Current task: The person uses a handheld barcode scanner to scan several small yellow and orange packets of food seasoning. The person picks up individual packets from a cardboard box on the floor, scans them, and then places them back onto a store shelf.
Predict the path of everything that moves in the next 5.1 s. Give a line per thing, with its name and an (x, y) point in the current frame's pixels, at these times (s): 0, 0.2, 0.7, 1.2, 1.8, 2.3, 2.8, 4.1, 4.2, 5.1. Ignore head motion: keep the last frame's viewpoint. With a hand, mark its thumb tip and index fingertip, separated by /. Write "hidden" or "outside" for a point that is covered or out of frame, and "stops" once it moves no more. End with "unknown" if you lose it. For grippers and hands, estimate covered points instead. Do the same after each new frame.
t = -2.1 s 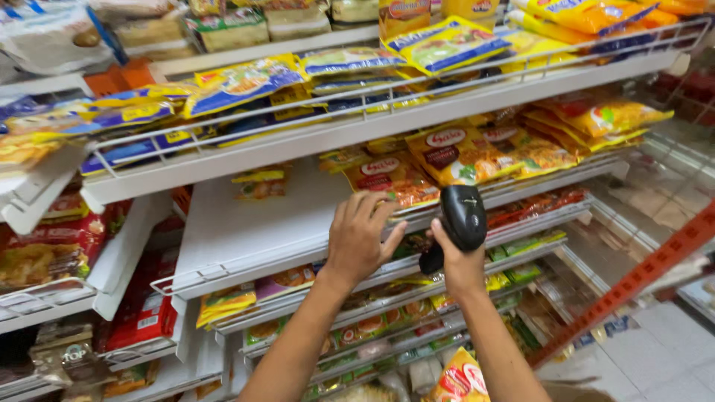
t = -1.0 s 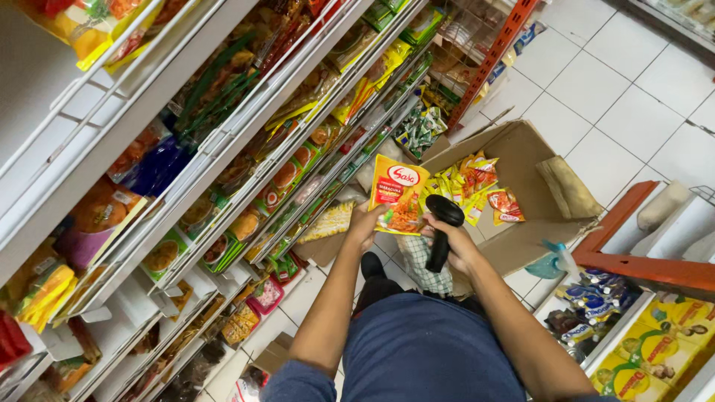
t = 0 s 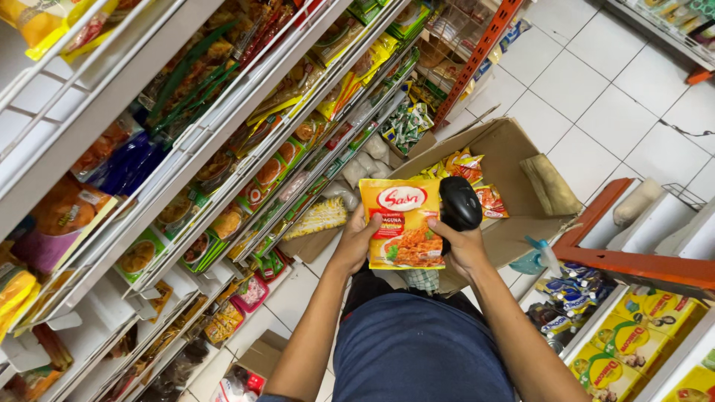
black handheld barcode scanner: (459, 205) (464, 205) (458, 208) (445, 210) (471, 202) (475, 208) (422, 257) (480, 183) (477, 166) (419, 158)
large yellow Sasa seasoning packet: (402, 224) (406, 224) (408, 227) (399, 233) (415, 223) (402, 208) (391, 194) (414, 210) (407, 211) (311, 150)
left hand: (381, 213)/(384, 195) (382, 212)/(387, 199) (391, 215)/(369, 193) (379, 224)/(398, 218) (407, 254)/(401, 210) (397, 244)/(394, 205) (389, 237)/(382, 197) (379, 206)/(382, 196) (374, 207)/(377, 200) (272, 187)/(246, 174)
right hand: (431, 226)/(440, 198) (432, 227)/(442, 198) (425, 226)/(435, 204) (424, 226)/(426, 215) (440, 218)/(449, 205) (452, 219)/(456, 211) (411, 280)/(418, 282) (460, 207)/(450, 182) (449, 190)/(450, 167) (384, 183)/(386, 159)

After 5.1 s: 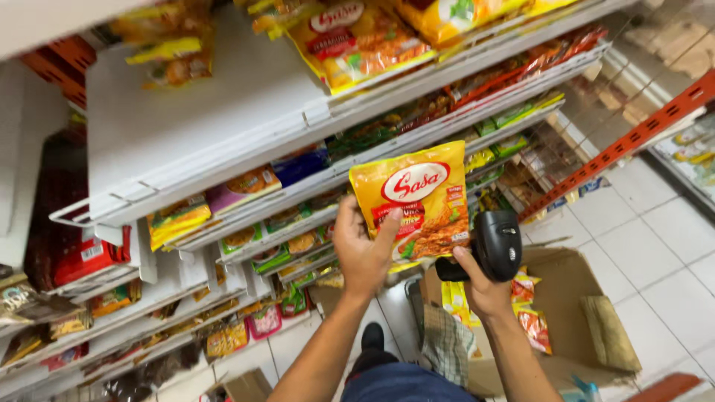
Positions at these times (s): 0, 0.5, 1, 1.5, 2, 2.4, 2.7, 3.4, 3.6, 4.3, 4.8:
black handheld barcode scanner: (495, 246) (501, 151) (488, 82) (480, 84) (479, 97) (508, 231) (520, 326) (496, 319) (494, 303) (495, 289) (502, 291)
large yellow Sasa seasoning packet: (413, 204) (382, 117) (372, 56) (368, 43) stops
left hand: (396, 212)/(379, 196) (334, 114)/(303, 89) (371, 140)/(362, 110) (354, 98)/(350, 88) (372, 104)/(368, 82) (457, 257)/(459, 251) (463, 354)/(466, 337) (480, 306)/(494, 288) (489, 293)/(504, 268) (496, 292)/(507, 265) (492, 295)/(498, 272)
right hand: (458, 253)/(466, 236) (450, 161)/(470, 139) (445, 77)/(461, 64) (435, 92)/(458, 59) (437, 103)/(442, 91) (481, 245)/(485, 229) (502, 335)/(506, 338) (483, 325)/(485, 326) (485, 311)/(492, 309) (491, 298)/(503, 290) (498, 299)/(509, 294)

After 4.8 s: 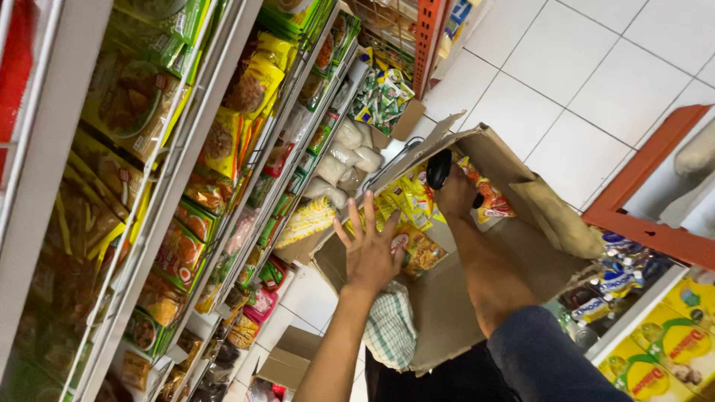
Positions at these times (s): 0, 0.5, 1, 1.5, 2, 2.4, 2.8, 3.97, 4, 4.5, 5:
black handheld barcode scanner: (440, 171) (448, 212) (432, 263) (408, 297) (383, 278) (334, 251) (336, 255) (332, 315) (330, 316) (344, 303) (309, 293)
small orange Sasa seasoning packet: hidden (415, 220) (376, 292) (359, 317) (296, 339) (276, 339) (273, 328) (280, 311) (280, 312) (258, 325) (264, 329)
small orange Sasa seasoning packet: hidden (420, 218) (391, 278) (375, 297) (319, 314) (301, 314) (299, 306) (316, 296) (316, 297) (327, 287) (302, 265)
small orange Sasa seasoning packet: hidden (424, 222) (402, 312) (384, 345) (341, 326) (296, 291) (296, 288) (290, 284) (290, 284) (290, 284) hidden
left hand: (401, 248)/(396, 212) (401, 255)/(389, 229) (374, 288)/(390, 265) (352, 327)/(356, 296) (284, 347)/(303, 322) (262, 346)/(287, 327) (255, 331)/(286, 319) (268, 320)/(289, 296) (268, 321)/(286, 295) (250, 322)/(271, 308) (254, 330)/(271, 320)
right hand: (440, 183)/(450, 171) (434, 229)/(438, 221) (421, 297)/(413, 272) (394, 327)/(391, 304) (369, 306)/(373, 290) (321, 272)/(331, 255) (321, 274)/(334, 262) (313, 332)/(321, 316) (312, 334)/(319, 318) (319, 318)/(336, 304) (290, 304)/(305, 291)

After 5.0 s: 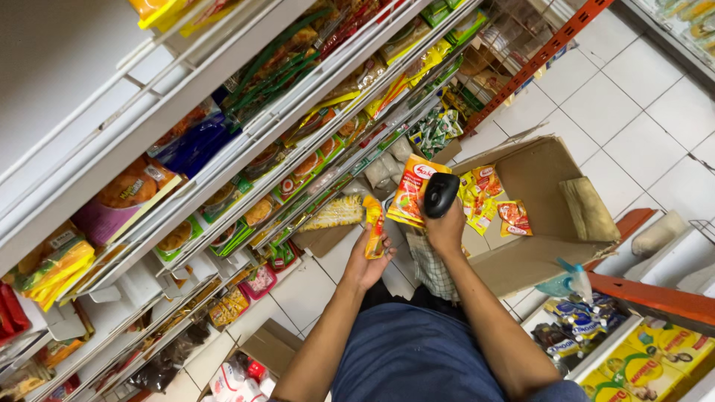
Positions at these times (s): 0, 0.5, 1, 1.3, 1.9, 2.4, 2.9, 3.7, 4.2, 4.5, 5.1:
black handheld barcode scanner: (440, 195) (468, 219) (527, 222) (554, 229) (574, 220) (541, 221) (498, 233) (482, 263) (442, 261) (417, 281) (441, 305)
small orange Sasa seasoning packet: (373, 227) (410, 239) (461, 240) (485, 243) (511, 244) (493, 242) (435, 260) (409, 257) (398, 277) (378, 277) (374, 292)
green and white checkered cloth: (433, 270) (433, 270) (433, 270) (433, 270) (433, 270) (433, 270) (433, 270) (444, 268) (416, 283) (399, 288) (406, 299)
left hand: (368, 223)/(380, 222) (391, 218)/(431, 237) (457, 231)/(456, 225) (479, 233)/(482, 231) (479, 221)/(495, 232) (500, 257)/(483, 232) (431, 267)/(431, 260) (399, 267)/(411, 263) (393, 290)/(402, 267) (370, 302)/(375, 267) (371, 308)/(370, 268)
right hand: (418, 202)/(436, 195) (441, 231)/(449, 214) (500, 233)/(507, 221) (522, 235)/(533, 226) (540, 228)/(554, 214) (519, 242)/(524, 224) (481, 247)/(479, 245) (458, 284)/(462, 267) (415, 275)/(427, 266) (390, 297)/(405, 279) (407, 332)/(418, 281)

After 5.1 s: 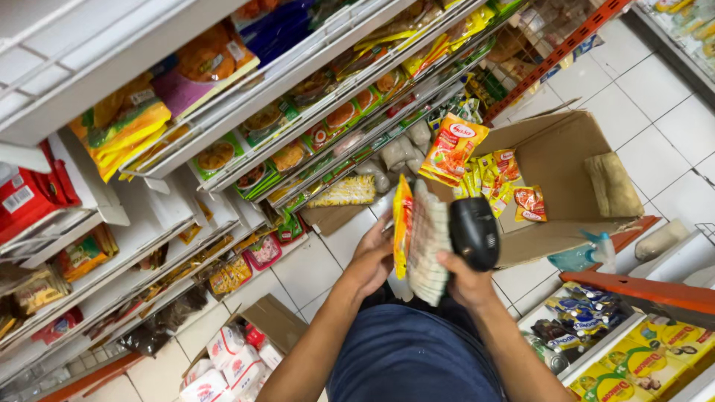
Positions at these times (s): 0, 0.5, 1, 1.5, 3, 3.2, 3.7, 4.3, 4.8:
black handheld barcode scanner: (474, 233) (474, 235) (444, 230) (468, 243) (483, 237) (482, 233) (459, 230) (413, 274) (425, 261)
small orange Sasa seasoning packet: (402, 227) (372, 228) (407, 243) (418, 237) (428, 225) (423, 223) (393, 210) (386, 208) (384, 207)
green and white checkered cloth: (428, 243) (434, 242) (424, 242) (440, 256) hidden hidden (476, 247) stops
left hand: (401, 238)/(399, 207) (361, 229)/(360, 214) (398, 236)/(412, 227) (434, 250)/(432, 231) (424, 226)/(428, 218) (418, 224)/(420, 213) (389, 225)/(374, 196) (381, 226)/(365, 193) (374, 224)/(362, 196)
right hand: (438, 257)/(451, 213) (438, 253)/(447, 236) (420, 251)/(431, 237) (444, 259)/(461, 246) (461, 251)/(467, 239) (457, 244)/(462, 233) (435, 245)/(439, 243) (400, 299)/(407, 286) (405, 286)/(413, 271)

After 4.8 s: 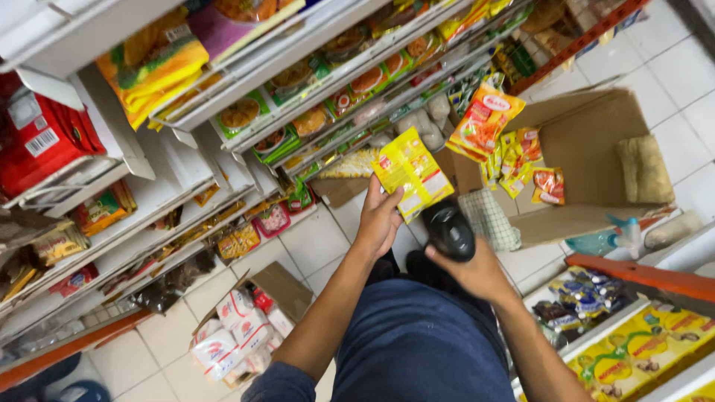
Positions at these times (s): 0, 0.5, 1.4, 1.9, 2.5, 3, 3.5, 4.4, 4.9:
black handheld barcode scanner: (449, 230) (476, 193) (552, 67) outside outside outside outside outside outside
small orange Sasa seasoning packet: (412, 173) (439, 168) (447, 46) outside outside outside outside outside outside
left hand: (402, 188)/(391, 160) (419, 198)/(421, 168) (434, 56)/(416, 39) outside outside outside outside outside outside
right hand: (426, 253)/(435, 239) (435, 208)/(451, 182) (487, 98)/(506, 61) outside outside outside outside outside outside

